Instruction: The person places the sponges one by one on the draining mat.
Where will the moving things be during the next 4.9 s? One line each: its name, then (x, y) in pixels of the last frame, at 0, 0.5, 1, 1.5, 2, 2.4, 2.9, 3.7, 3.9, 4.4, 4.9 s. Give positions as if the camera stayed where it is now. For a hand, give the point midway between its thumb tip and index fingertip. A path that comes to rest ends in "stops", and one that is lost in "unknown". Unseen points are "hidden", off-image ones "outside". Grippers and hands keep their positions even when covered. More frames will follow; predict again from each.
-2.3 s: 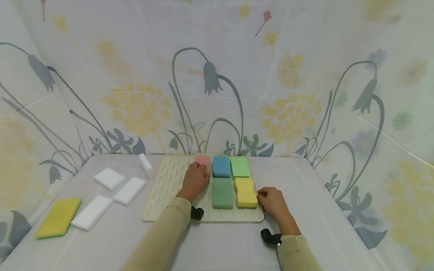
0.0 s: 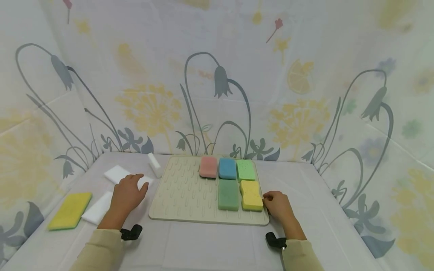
flat yellow and green sponge: (71, 211) (71, 211) (71, 211) (71, 210) (71, 209) (71, 209) (73, 201) (92, 189) (98, 189) (114, 188) (133, 187)
left hand: (148, 179) (124, 185) (102, 191) (87, 199) (84, 202) (82, 202) (83, 194) (98, 186) (104, 184) (119, 184) (138, 184)

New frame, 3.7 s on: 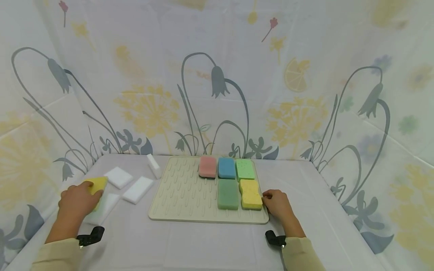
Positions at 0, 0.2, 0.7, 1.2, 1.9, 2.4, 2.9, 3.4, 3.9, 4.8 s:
flat yellow and green sponge: (91, 191) (97, 190) (113, 189) (132, 188) (157, 186) (170, 185) (183, 187) (192, 189) (200, 191) (205, 194)
left hand: (98, 188) (104, 186) (119, 185) (137, 185) (162, 182) (175, 180) (187, 181) (196, 184) (204, 186) (210, 185)

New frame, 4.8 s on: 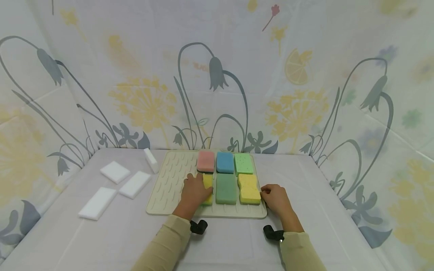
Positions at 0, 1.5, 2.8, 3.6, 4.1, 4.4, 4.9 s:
left hand: (208, 181) (199, 176) (156, 161) (155, 163) (159, 160) stops

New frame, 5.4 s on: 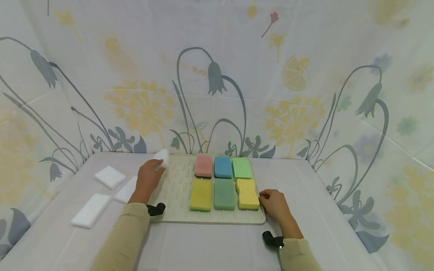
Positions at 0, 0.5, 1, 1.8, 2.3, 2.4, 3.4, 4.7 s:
white foam sponge: (161, 160) (170, 161) (179, 163) (185, 167) stops
left hand: (166, 164) (175, 167) (183, 169) (190, 172) (190, 174) (190, 174) (188, 174) (160, 181)

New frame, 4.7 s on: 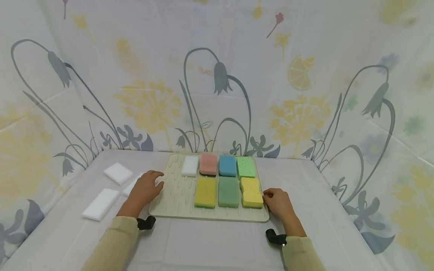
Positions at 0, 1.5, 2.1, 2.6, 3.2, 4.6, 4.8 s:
white foam sponge: (135, 185) (138, 186) (141, 185) (149, 186) (160, 189) (181, 189) (183, 189)
left hand: (166, 178) (144, 191) (148, 190) (155, 192) (165, 194) (186, 195) (189, 196)

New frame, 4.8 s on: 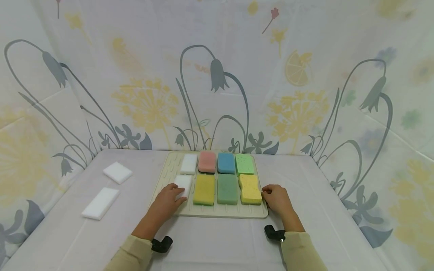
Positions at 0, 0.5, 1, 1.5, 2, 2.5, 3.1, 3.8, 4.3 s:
left hand: (187, 194) (190, 195) (191, 196) (191, 197) (185, 195) (170, 192) (150, 192) (130, 192) (116, 196)

